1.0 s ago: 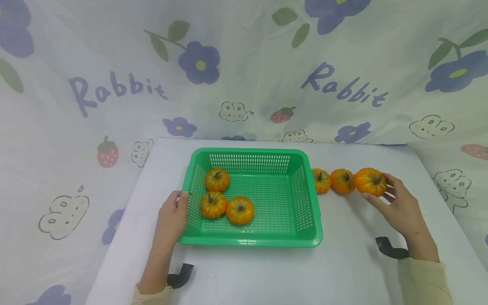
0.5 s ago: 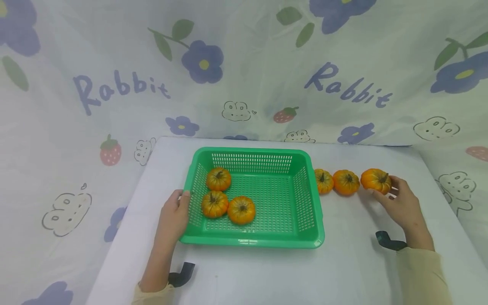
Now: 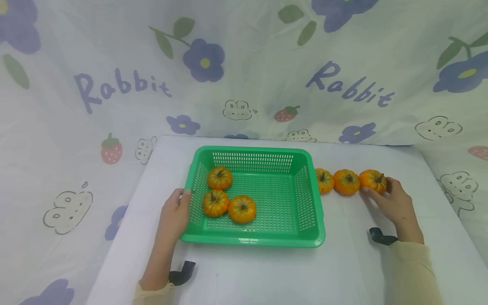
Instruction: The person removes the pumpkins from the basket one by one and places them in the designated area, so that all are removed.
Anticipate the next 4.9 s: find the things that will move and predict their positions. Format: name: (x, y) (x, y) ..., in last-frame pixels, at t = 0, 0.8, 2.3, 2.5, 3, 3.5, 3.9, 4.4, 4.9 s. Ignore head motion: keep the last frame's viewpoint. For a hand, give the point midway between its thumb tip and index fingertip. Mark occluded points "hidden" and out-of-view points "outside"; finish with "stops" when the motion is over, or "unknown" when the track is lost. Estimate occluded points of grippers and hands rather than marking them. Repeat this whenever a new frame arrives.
right hand: (378, 183) (375, 185) (367, 200) (357, 195) (322, 184) (278, 183) (247, 192) (241, 199) (240, 206)

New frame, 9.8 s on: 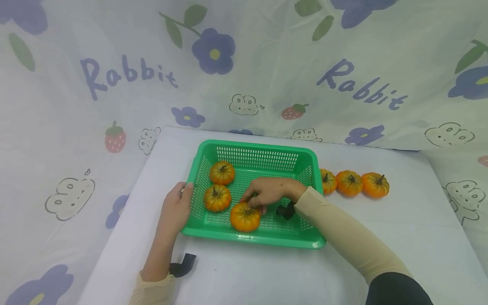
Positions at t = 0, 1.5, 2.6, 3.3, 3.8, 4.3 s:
small orange pumpkin: (246, 217) (278, 203) (329, 206) (347, 206) (341, 211) (334, 214)
right hand: (240, 207) (276, 194) (336, 200) (356, 203) (346, 208) (339, 211)

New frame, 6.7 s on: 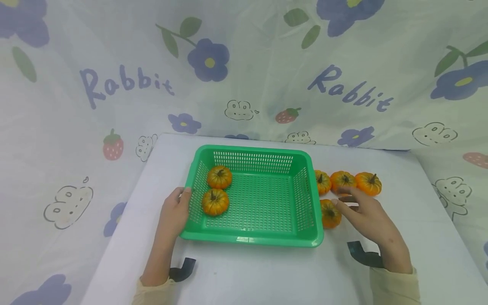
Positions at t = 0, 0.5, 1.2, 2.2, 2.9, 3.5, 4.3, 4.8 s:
right hand: (331, 195) (291, 194) (224, 203) (210, 207) stops

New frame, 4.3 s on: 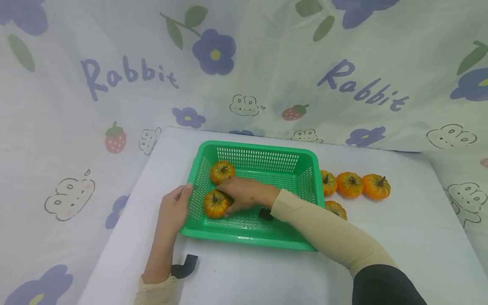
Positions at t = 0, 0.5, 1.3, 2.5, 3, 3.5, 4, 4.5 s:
small orange pumpkin: (217, 204) (217, 205) (220, 206) (229, 193) (259, 189) (299, 198) (341, 200) (367, 207)
right hand: (214, 205) (212, 207) (215, 207) (223, 195) (252, 190) (293, 200) (336, 203) (366, 208)

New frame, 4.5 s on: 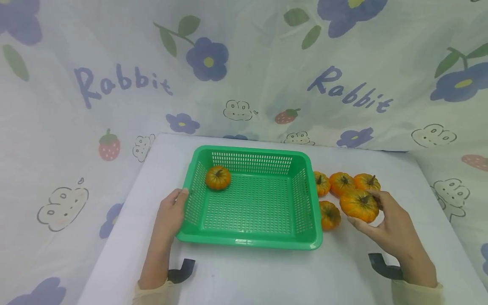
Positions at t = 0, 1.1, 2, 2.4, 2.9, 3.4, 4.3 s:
small orange pumpkin: (359, 205) (354, 211) stops
right hand: (358, 206) (356, 214) (351, 212) (351, 212) (352, 214) (359, 212) (320, 183)

